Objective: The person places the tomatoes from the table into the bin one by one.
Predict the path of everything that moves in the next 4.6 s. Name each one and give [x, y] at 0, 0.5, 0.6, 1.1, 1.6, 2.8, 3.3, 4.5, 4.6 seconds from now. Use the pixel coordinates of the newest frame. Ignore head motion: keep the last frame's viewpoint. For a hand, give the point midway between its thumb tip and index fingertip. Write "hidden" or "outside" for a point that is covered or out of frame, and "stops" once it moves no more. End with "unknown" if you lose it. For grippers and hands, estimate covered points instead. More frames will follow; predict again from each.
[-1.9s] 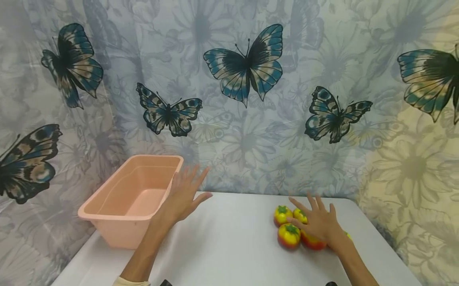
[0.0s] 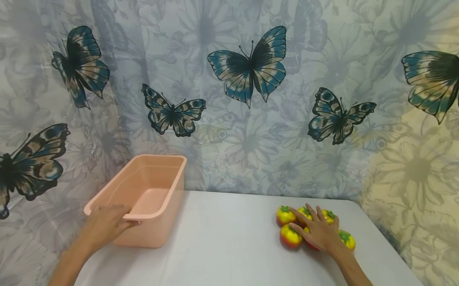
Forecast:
pink plastic bin: [141, 200] [146, 201] [151, 201] [180, 203] [208, 205] [231, 204] [233, 203] stops
left hand: [136, 225] [148, 226] [154, 227] [186, 230] [216, 232] [241, 229] [243, 228] [213, 195] [206, 192]
right hand: [298, 218] [298, 217] [298, 217] [298, 217] [298, 217] [297, 214] [296, 214] [303, 210] [307, 206]

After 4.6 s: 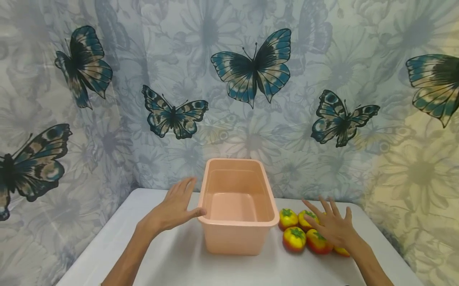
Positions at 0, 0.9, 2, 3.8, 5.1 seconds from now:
yellow-red tomato: [343, 249] [343, 249] [343, 249] [350, 224] [305, 173]
left hand: [208, 194] [216, 201] unknown
right hand: [310, 209] [330, 196] [342, 198] [352, 224] [310, 172]

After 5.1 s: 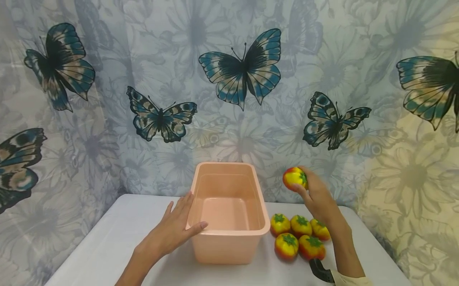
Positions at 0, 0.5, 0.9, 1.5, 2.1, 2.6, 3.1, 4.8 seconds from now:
yellow-red tomato: [296, 179] [267, 188] [220, 230] stops
yellow-red tomato: [321, 229] [321, 229] [321, 229] [321, 229] [321, 229] [321, 229] [321, 229] [325, 210]
right hand: [302, 177] [271, 187] [269, 189] [275, 190] [309, 186] [322, 187] [326, 200] [332, 211]

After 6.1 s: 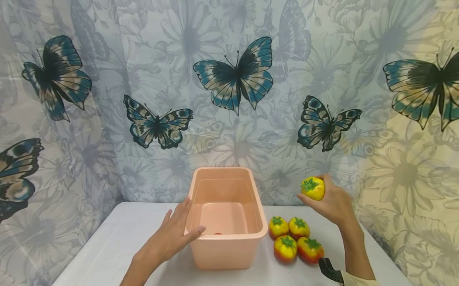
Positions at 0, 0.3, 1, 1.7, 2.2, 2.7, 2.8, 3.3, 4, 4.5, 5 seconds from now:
yellow-red tomato: [313, 189] [309, 188] [285, 188] [248, 206] [237, 233] stops
yellow-red tomato: [311, 250] [311, 250] [311, 250] [311, 250] [311, 250] [311, 250] [311, 250] [311, 250] [311, 250] [312, 252] [318, 229]
right hand: [316, 188] [311, 186] [287, 187] [265, 193] [276, 190] [286, 195] [293, 197] [318, 208] [320, 243] [321, 253] [326, 231]

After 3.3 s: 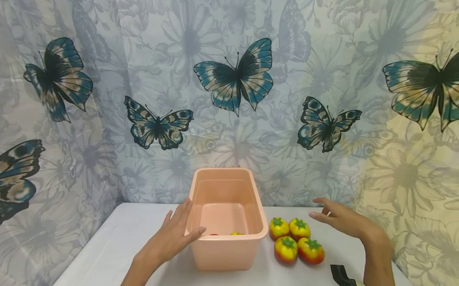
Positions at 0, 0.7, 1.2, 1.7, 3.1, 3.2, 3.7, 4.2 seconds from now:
yellow-red tomato: [311, 251] [311, 251] [313, 253] [319, 230] [309, 198] [308, 198] stops
right hand: [318, 208] [320, 244] [322, 254] [327, 232] [310, 199] [311, 198] [309, 193] [309, 192]

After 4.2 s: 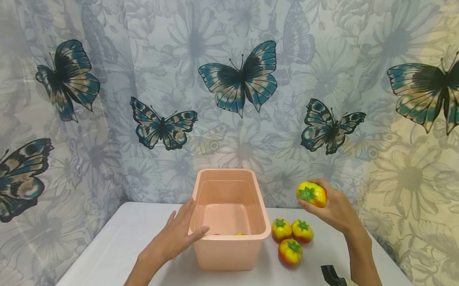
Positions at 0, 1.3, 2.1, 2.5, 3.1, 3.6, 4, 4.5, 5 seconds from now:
yellow-red tomato: [312, 195] [273, 196] [220, 208] stops
right hand: [312, 194] [282, 193] [270, 194] [277, 194] [283, 195] [286, 196] [288, 196] [295, 195] [305, 202]

